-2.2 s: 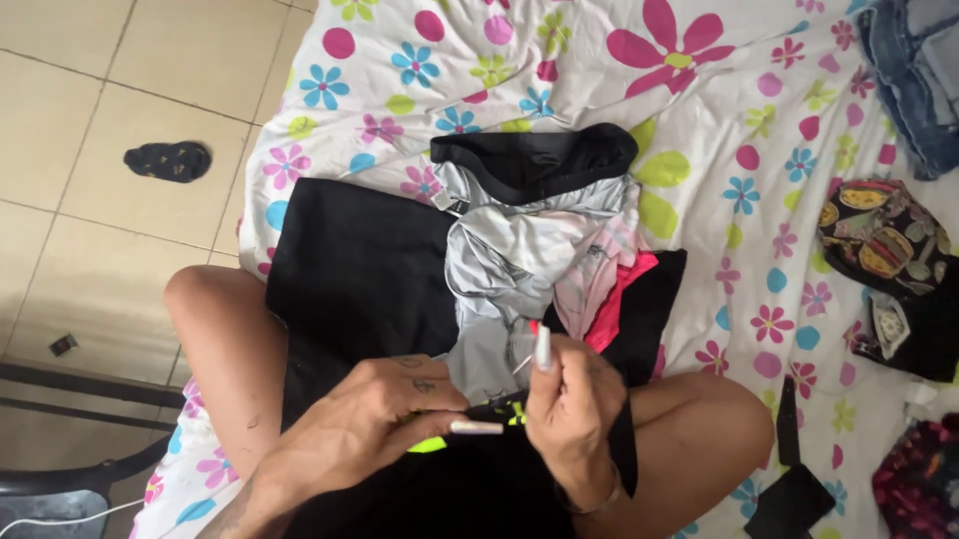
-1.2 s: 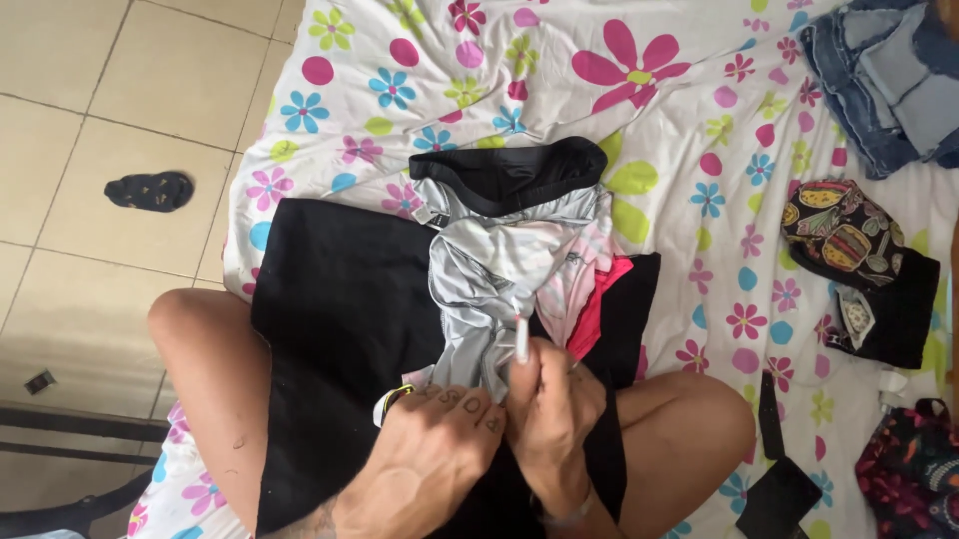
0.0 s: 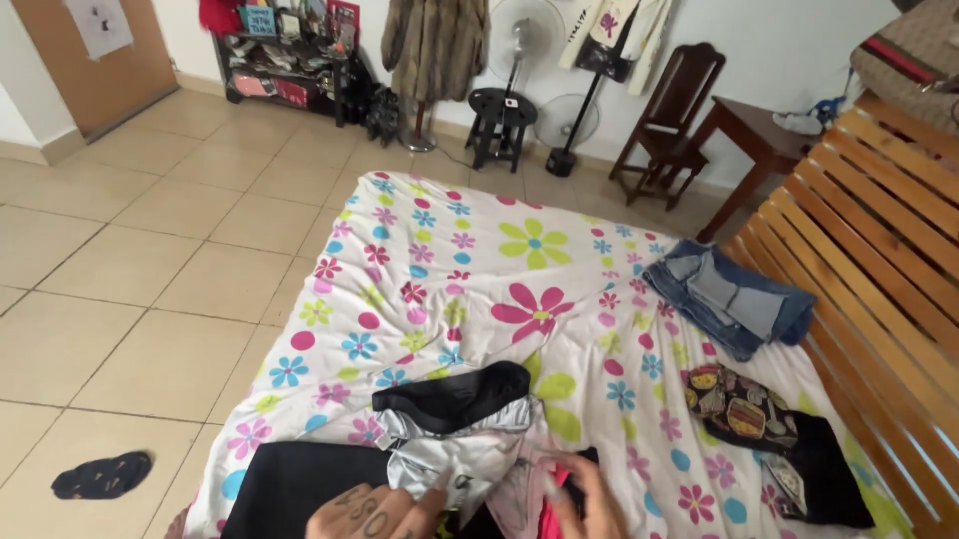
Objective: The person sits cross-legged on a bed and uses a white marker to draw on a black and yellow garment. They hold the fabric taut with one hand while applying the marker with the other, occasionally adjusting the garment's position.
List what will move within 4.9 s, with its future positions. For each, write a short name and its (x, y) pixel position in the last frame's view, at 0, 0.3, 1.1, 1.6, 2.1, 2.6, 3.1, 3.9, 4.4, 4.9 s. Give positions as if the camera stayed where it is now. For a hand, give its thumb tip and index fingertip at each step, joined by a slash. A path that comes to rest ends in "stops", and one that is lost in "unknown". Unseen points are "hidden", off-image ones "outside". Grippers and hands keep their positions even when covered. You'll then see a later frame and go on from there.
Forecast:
inside-out grey, pink and black garment with yellow print: (457, 472) (459, 467) (452, 474) (459, 484) (451, 507) (444, 498) (461, 499) (469, 503) (472, 503) outside
left hand: (431, 495)/(446, 481) (460, 502)/(453, 498) (370, 469)/(376, 461) (378, 485)/(396, 458) outside/(258, 505) outside (459, 489)/(471, 512) (449, 506)/(457, 538) outside outside
right hand: (543, 483)/(551, 459) (500, 505)/(475, 508) (559, 481)/(566, 484) (573, 448)/(575, 462) (590, 493)/(592, 516) (541, 500)/(555, 528) (563, 496)/(561, 534) (586, 491)/(583, 521) (614, 483)/(600, 488) (557, 509)/(551, 520)

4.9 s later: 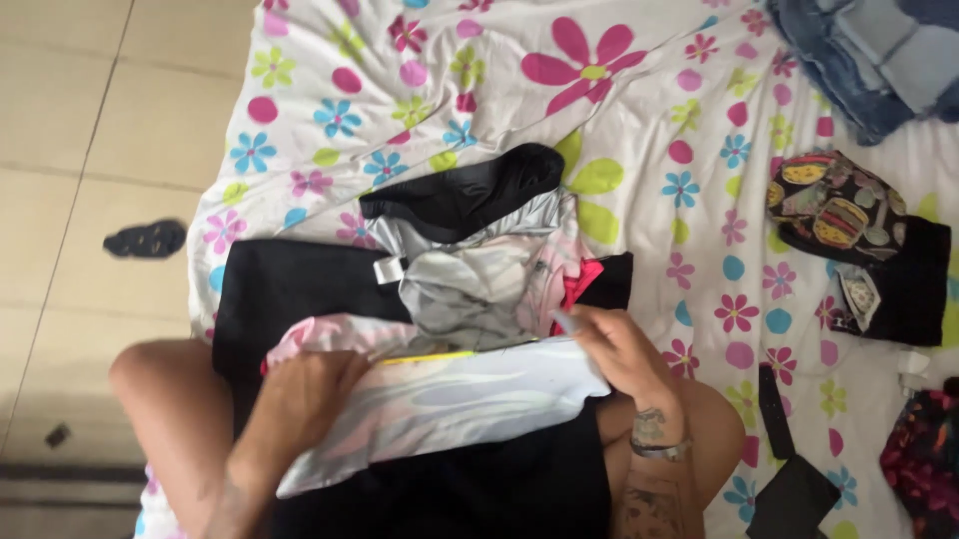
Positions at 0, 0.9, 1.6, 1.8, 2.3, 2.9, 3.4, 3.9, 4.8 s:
inside-out grey, pink and black garment with yellow print: (465, 344) (479, 313) (463, 306) (467, 302) (460, 329) stops
left hand: (365, 353)/(349, 350) (451, 309)/(437, 331) (506, 341)/(484, 319) (500, 333)/(493, 327) (452, 422)/(438, 416) (532, 349)/(513, 331) (398, 316)/(398, 333) (467, 346)/(463, 332) (410, 382)/(382, 386)
right hand: (571, 319)/(562, 327) (623, 298)/(616, 321) (620, 292)/(611, 316) (624, 288)/(618, 315) (576, 329)/(590, 342) (581, 331)/(593, 342) (606, 325)/(618, 340) (600, 319)/(614, 333) (588, 331)/(600, 334)

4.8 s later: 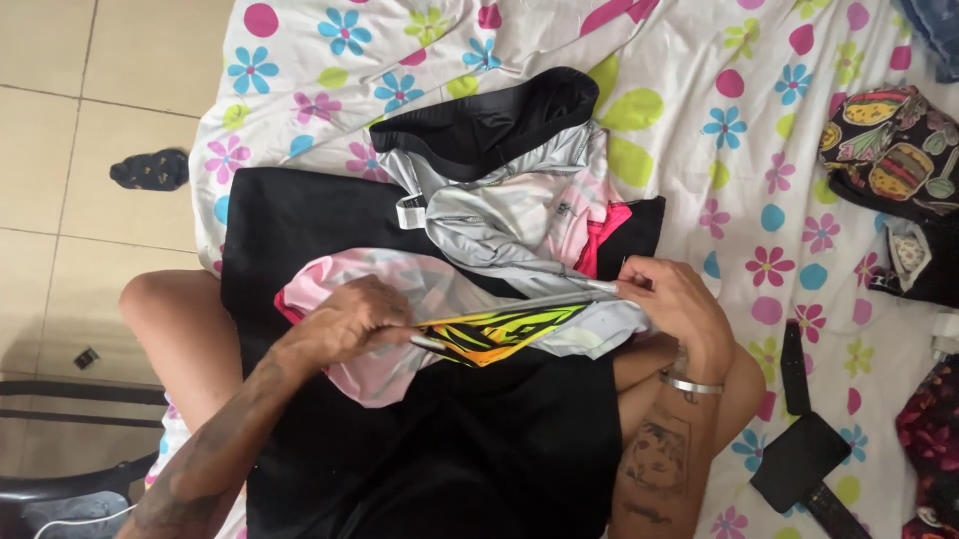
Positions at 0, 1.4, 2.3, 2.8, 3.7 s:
inside-out grey, pink and black garment with yellow print: (479, 277) (483, 272) (449, 275) (471, 277) (465, 276)
left hand: (422, 335)/(393, 338) (504, 338)/(508, 329) (350, 359)/(346, 371) (479, 366)/(466, 353) (388, 323)/(387, 313)
right hand: (608, 287)/(620, 290) (626, 263)/(635, 266) (456, 367)/(453, 317) (509, 378)/(496, 354) (797, 272)/(785, 271)

